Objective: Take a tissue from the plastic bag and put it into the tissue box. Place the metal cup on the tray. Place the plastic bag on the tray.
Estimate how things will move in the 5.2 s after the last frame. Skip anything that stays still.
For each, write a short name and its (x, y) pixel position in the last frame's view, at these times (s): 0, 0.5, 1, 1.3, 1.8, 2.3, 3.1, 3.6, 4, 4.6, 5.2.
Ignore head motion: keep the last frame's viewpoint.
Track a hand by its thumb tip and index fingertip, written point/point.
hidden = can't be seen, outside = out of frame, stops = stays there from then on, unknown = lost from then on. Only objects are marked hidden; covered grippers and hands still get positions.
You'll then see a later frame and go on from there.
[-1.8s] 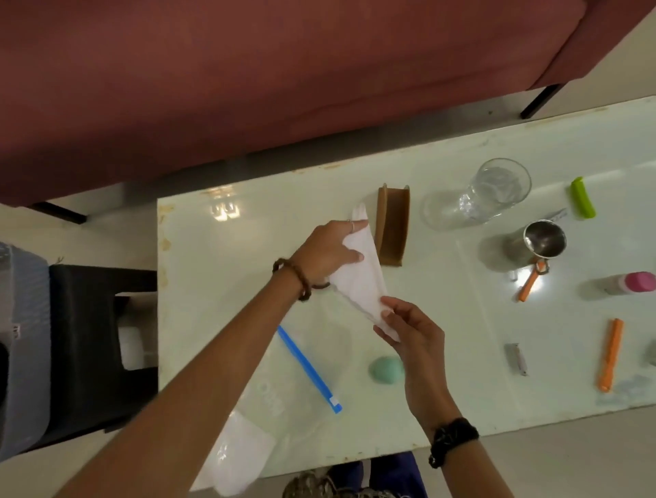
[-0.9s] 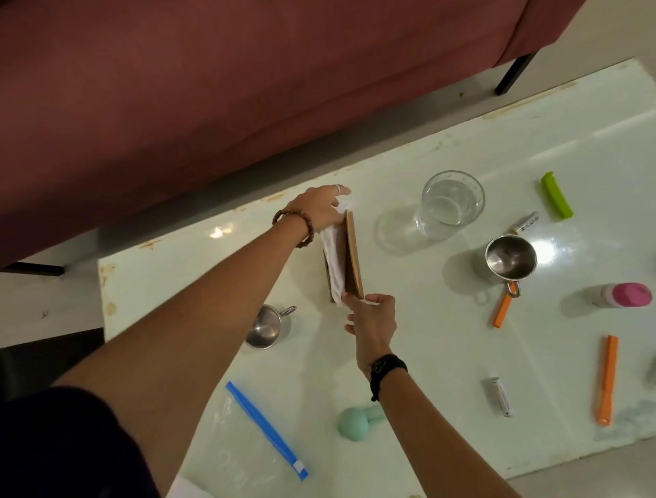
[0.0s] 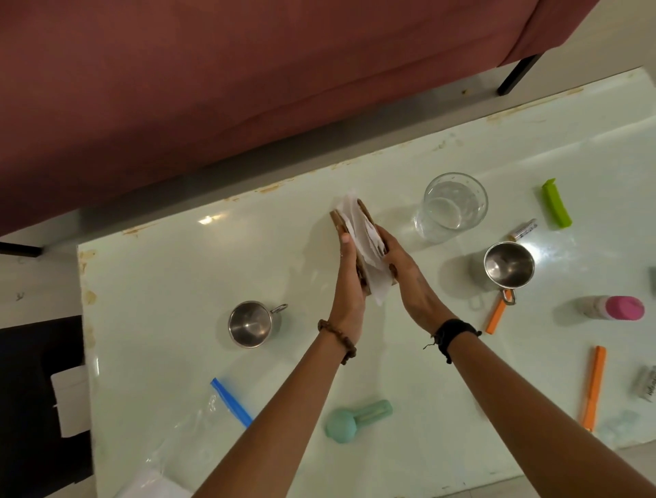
small steel cup: (251, 323) (251, 323) (251, 323) (251, 323) (247, 337) (136, 390) outside outside outside outside outside
small steel cup: (507, 265) (507, 265) (507, 265) (507, 265) (495, 274) (275, 365) outside outside outside outside outside
left hand: (349, 236)/(363, 229) (344, 241)/(345, 231) (285, 309)/(300, 313) (271, 300)/(286, 301) (267, 337)/(278, 325) (149, 410)/(158, 423) outside outside outside outside outside/(195, 489)
right hand: (384, 247)/(368, 221) (374, 257)/(367, 226) (488, 313)/(498, 316) (503, 287)/(521, 291) (492, 292)/(477, 302) (276, 397)/(255, 411) outside outside outside outside (206, 432)/(187, 429)

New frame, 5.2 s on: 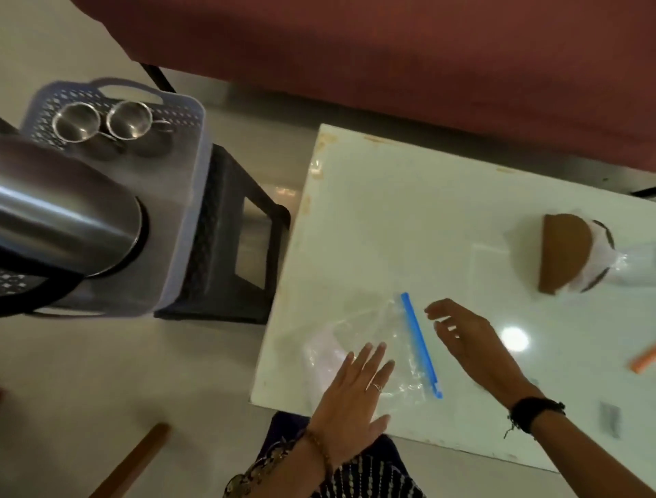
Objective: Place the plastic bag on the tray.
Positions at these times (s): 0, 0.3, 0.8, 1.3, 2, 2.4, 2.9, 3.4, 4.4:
clear plastic bag with blue zipper: (364, 354) (364, 354) (372, 358) (443, 319) (407, 292) (408, 278) (310, 189) (123, 91) (119, 131)
left hand: (392, 424)/(391, 366) (428, 415)/(416, 357) (425, 370)/(438, 347) (437, 303)/(453, 303) (371, 229)/(385, 232) (346, 216)/(360, 222) (187, 181)/(179, 163) (103, 150)/(21, 124) (164, 167)/(96, 141)
right hand: (442, 326)/(425, 317) (444, 373)/(438, 357) (443, 355)/(447, 321) (462, 314)/(459, 299) (503, 338)/(503, 335) (462, 355)/(467, 289) (354, 229)/(317, 216) (97, 73)/(79, 78) (149, 131)/(145, 112)

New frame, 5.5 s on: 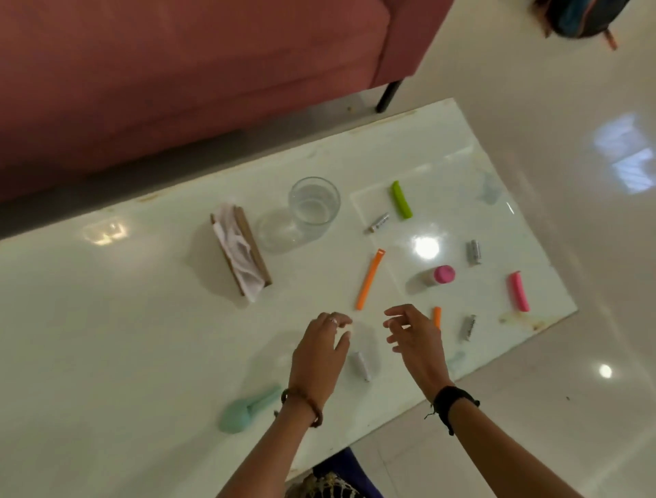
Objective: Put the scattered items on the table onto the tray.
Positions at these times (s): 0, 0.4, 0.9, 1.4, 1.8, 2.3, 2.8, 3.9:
curved orange bag clip: (370, 279) (373, 270) (360, 297) outside outside outside hidden hidden
straight orange bag clip: (437, 320) (443, 338) (417, 339) outside outside outside hidden hidden
mint green round-headed tool: (247, 411) (247, 411) (247, 411) (247, 411) (247, 411) (247, 411) (247, 411) (311, 364)
left hand: (348, 331)/(354, 319) (375, 283)/(371, 262) (359, 309)/(359, 289) outside outside outside (34, 479)/(45, 451) (311, 377)/(308, 359)
right hand: (395, 323)/(385, 317) (437, 321)/(440, 312) (411, 342)/(420, 325) (11, 429)/outside outside outside (74, 436)/(64, 426) (421, 314)/(432, 303)

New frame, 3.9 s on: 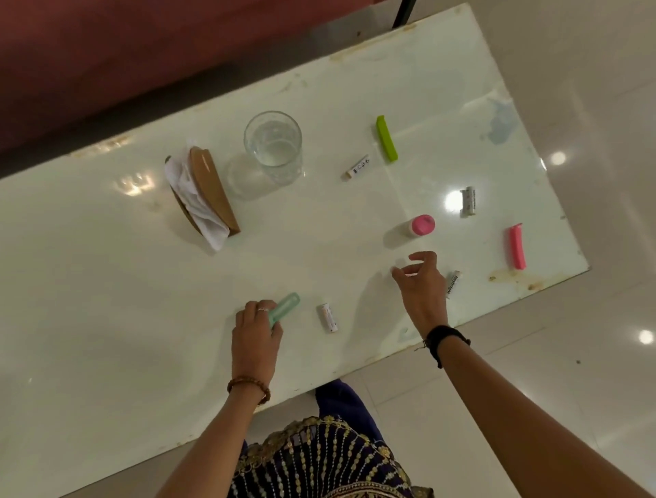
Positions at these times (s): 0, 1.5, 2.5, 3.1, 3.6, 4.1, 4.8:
mint green round-headed tool: (277, 312) outside outside hidden hidden hidden outside
small white bottle with pink cap: (419, 226) outside outside stops
white battery: (330, 317) (330, 317) (330, 317) (330, 317) (340, 308) (351, 297) outside
white battery: (453, 282) (453, 282) (453, 282) (453, 282) (442, 280) (431, 277) outside
left hand: (276, 324)/(275, 307) outside outside (151, 367)/(161, 346) (342, 311)/(327, 281) (354, 291)/(338, 275) outside
right hand: (394, 267)/(410, 257) outside outside (186, 330)/(182, 313) (433, 284)/(444, 271) (427, 273)/(428, 264) outside

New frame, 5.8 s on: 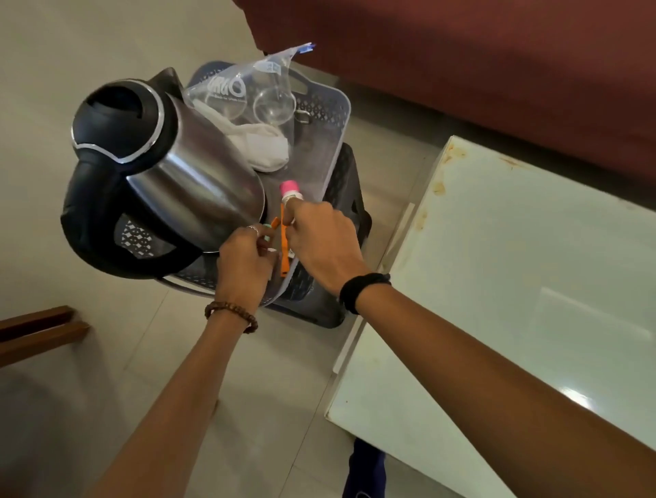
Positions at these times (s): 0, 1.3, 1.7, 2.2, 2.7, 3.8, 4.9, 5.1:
white battery: hidden outside outside outside (315, 224) hidden hidden hidden
white battery: hidden outside outside outside (372, 230) hidden hidden hidden
left hand: (277, 243)/(273, 233) outside outside outside (321, 248)/(318, 237) (583, 355)/(622, 357) outside outside
right hand: (294, 218)/(290, 213) outside outside outside (389, 224)/(403, 208) (599, 336)/(592, 330) outside outside

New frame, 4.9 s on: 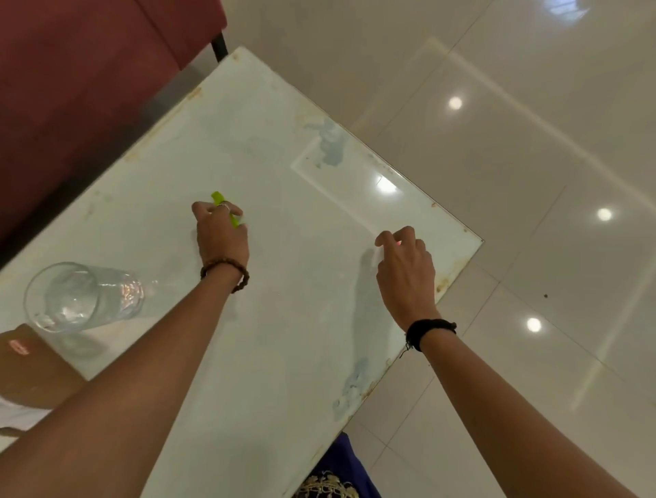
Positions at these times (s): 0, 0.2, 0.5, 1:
lime green bag clip: (226, 208) (243, 226) (253, 282) outside
pink bag clip: hidden hidden (348, 280) outside
left hand: (237, 226)/(238, 218) (242, 246)/(248, 230) (261, 302)/(260, 284) outside
right hand: (402, 261)/(385, 242) (414, 265)/(392, 244) (357, 284)/(343, 272) outside

